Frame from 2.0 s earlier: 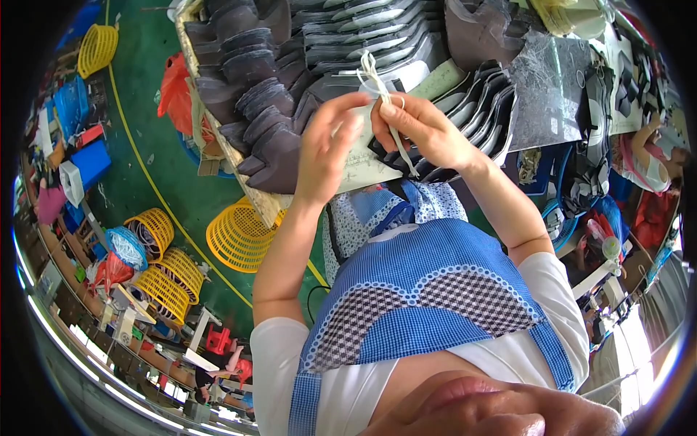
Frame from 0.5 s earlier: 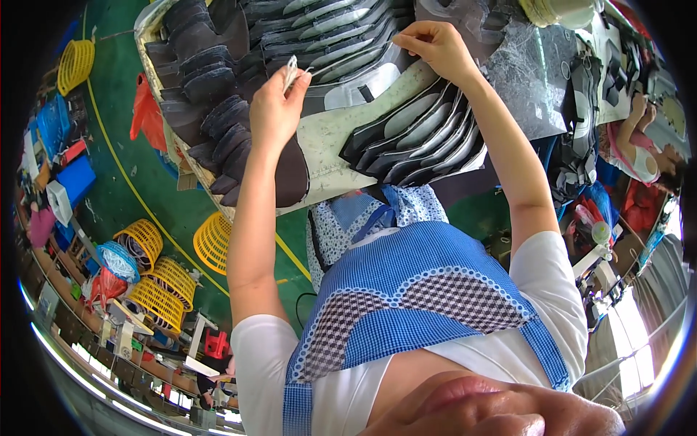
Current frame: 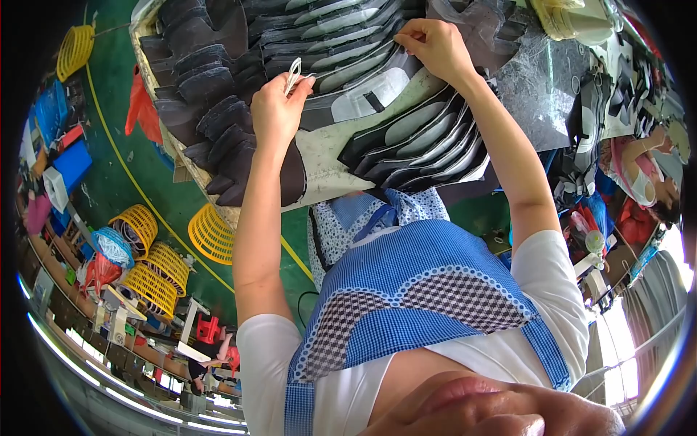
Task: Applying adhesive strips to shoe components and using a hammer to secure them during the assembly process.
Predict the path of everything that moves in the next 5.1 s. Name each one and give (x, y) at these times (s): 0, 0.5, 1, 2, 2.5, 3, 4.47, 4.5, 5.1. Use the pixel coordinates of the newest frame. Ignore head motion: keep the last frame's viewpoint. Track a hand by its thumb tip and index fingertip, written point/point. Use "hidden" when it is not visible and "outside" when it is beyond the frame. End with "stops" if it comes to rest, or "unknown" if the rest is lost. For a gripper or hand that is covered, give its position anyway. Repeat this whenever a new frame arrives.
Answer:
bundle of white adhesive strips: (292, 78) (272, 76) (219, 142) (278, 60) (293, 70) (305, 57) (265, 41) (261, 39) (298, 42)
left hand: (313, 78)/(305, 84) (300, 75)/(292, 82) (181, 126)/(194, 136) (292, 58)/(285, 66) (294, 52)/(326, 59) (308, 64)/(331, 78) (277, 44)/(269, 46) (272, 42)/(265, 43) (300, 46)/(324, 54)
right hand: (401, 40)/(403, 37) (382, 42)/(380, 39) (435, 53)/(436, 51) (391, 23)/(395, 18) (324, 39)/(317, 38) (323, 51)/(325, 45) (381, 7)/(384, 2) (385, 3)/(391, 0) (320, 33)/(316, 35)

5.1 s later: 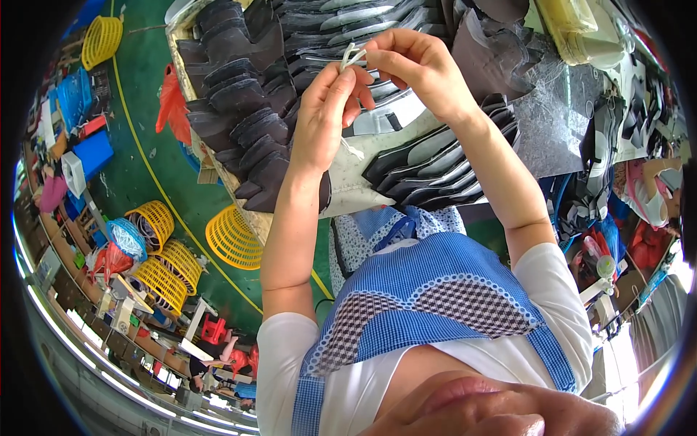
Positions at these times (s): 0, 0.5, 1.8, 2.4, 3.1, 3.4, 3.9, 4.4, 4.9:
bundle of white adhesive strips: (347, 65) (337, 70) (305, 130) (318, 124) (305, 102) (336, 95) (301, 67) (301, 45) (328, 40)
left hand: (349, 70)/(372, 80) (343, 75)/(355, 88) (343, 110)/(341, 112) (350, 113)/(348, 114) (348, 110)/(340, 75) (385, 99)/(387, 94) (326, 58)/(322, 63) (307, 47)/(301, 52) (340, 49)/(333, 49)
right hand: (371, 60)/(365, 60) (359, 75)/(357, 75) (365, 106)/(359, 97) (360, 111)/(363, 100) (420, 91)/(414, 82) (420, 88)/(407, 71) (418, 23)/(420, 19) (412, 20)/(416, 14) (342, 45)/(340, 47)

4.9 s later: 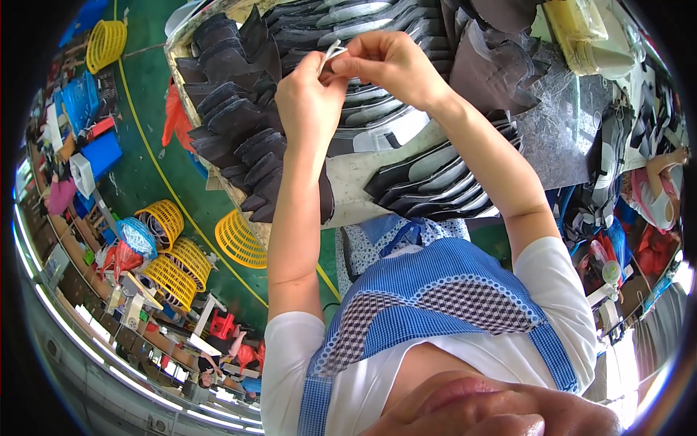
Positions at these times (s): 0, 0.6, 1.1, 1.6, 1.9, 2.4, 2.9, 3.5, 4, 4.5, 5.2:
bundle of white adhesive strips: (328, 59) (313, 84) (339, 78) (337, 82) (291, 68) (294, 41) (332, 28) (342, 59) (349, 84) (292, 37) (323, 29)
left hand: (341, 68)/(334, 68) (354, 89)/(347, 90) (370, 84)/(363, 86) (367, 90)/(362, 90) (318, 63)/(313, 68) (304, 49)/(297, 47) (340, 42)/(344, 39) (323, 79)/(301, 55) (367, 81)/(367, 70) (306, 37)/(299, 42) (352, 34)/(351, 26)
right hand: (341, 67)/(339, 66) (394, 73)/(390, 74) (369, 73)/(369, 75) (382, 82)/(379, 74) (423, 20)/(425, 20) (417, 9)/(425, 6) (346, 26)/(343, 28) (436, 43)/(433, 45) (400, 68)/(397, 63) (411, 9)/(414, 5) (345, 3)/(338, 1)

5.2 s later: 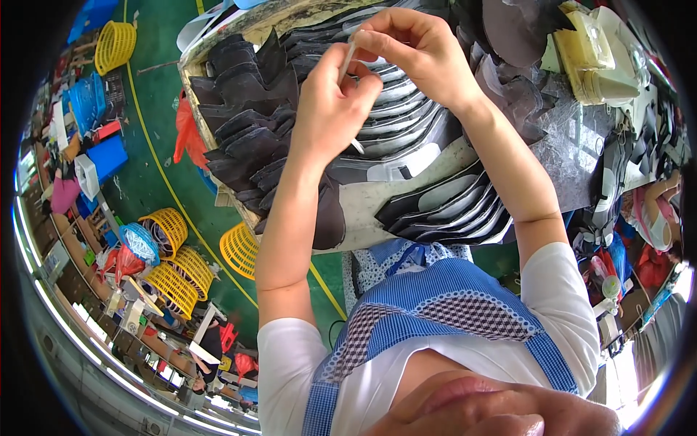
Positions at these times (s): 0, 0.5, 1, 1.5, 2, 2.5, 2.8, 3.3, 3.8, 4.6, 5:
bundle of white adhesive strips: (346, 63) (294, 84) (377, 126) (352, 117) (288, 144) (309, 128) (305, 58) (305, 33) (348, 70) (285, 49) (306, 27)
left hand: (375, 71)/(373, 62) (238, 85)/(254, 87) (359, 75)/(405, 73) (373, 95)/(400, 105) (238, 124)/(260, 109) (353, 91)/(355, 90) (327, 44)/(319, 51) (312, 36)/(303, 40) (373, 73)/(365, 72) (321, 37)/(317, 43) (316, 30)/(301, 37)
right hand: (369, 38)/(361, 34) (450, 29)/(438, 34) (457, 152)/(459, 157) (428, 123)/(426, 116) (474, 93)/(471, 91) (448, 63)/(442, 63) (420, 20)/(423, 15) (424, 4)/outside (380, 53)/(378, 53) (421, 3)/(420, 7) (409, 8)/(417, 7)

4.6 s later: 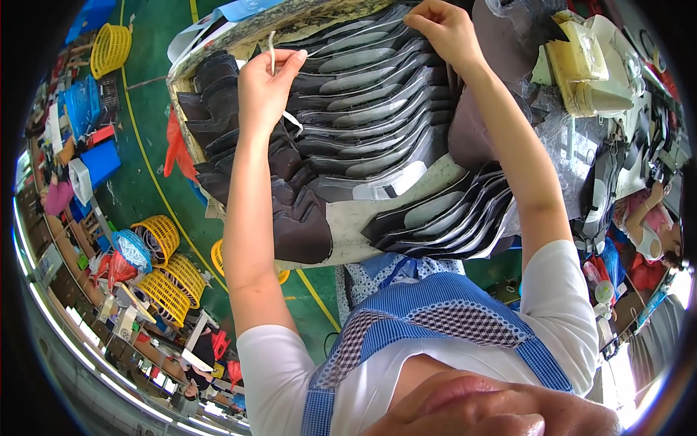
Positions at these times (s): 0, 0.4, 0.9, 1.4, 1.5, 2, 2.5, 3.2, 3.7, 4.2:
bundle of white adhesive strips: (273, 65) (295, 41) (312, 32) (335, 90) (336, 84) (300, 114) (343, 123) (352, 135) (202, 121) (334, 112)
left hand: (308, 54)/(305, 59) (305, 45)/(290, 51) (321, 39)/(338, 43) (331, 70)/(360, 74) (318, 79)/(346, 67) (299, 105)/(316, 99) (343, 136)/(362, 129) (349, 131)/(354, 126) (246, 123)/(238, 107) (370, 105)/(369, 108)
right hand: (410, 17)/(409, 21) (399, 21)/(407, 20) (364, 22)/(357, 20) (353, 43)/(348, 47) (372, 36)/(366, 41) (408, 66)/(399, 59) (358, 108)/(347, 106) (362, 114)/(358, 114) (444, 49)/(443, 47) (387, 94)/(386, 95)

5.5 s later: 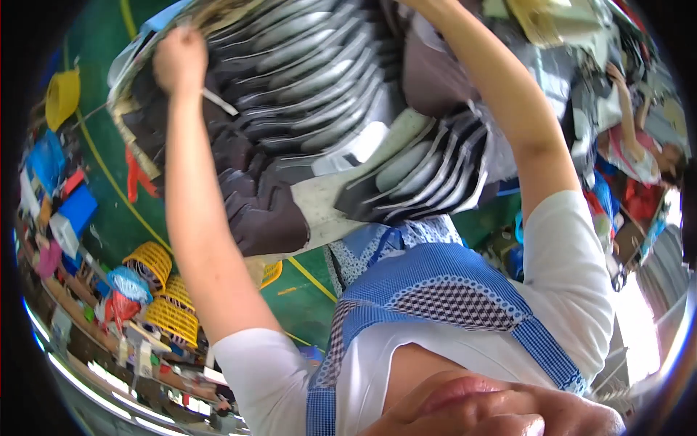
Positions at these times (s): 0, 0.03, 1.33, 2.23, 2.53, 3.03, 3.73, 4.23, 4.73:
bundle of white adhesive strips: (212, 98) (205, 103) (191, 198) (461, 160) (428, 201) (382, 261) (493, 182) (484, 182) (370, 273)
fanned stack of grey shoe panels: (583, 125) (583, 125) (583, 125) (563, 129) (584, 183) (456, 155) (454, 168) stops
left hand: (196, 26)/(192, 30) (184, 29)/(181, 33) (204, 194)/(202, 184) (469, 107)/(469, 129) (441, 156)/(445, 165) (361, 245)/(371, 236) (498, 184)/(501, 182) (480, 190)/(482, 189) (335, 270)/(330, 255)
right hand: outside outside (388, 177)/(406, 140) (583, 139)/(574, 144) (610, 182)/(597, 171) (449, 164)/(437, 127) (500, 172)/(496, 171) (500, 185)/(488, 177) (546, 129)/(545, 122)

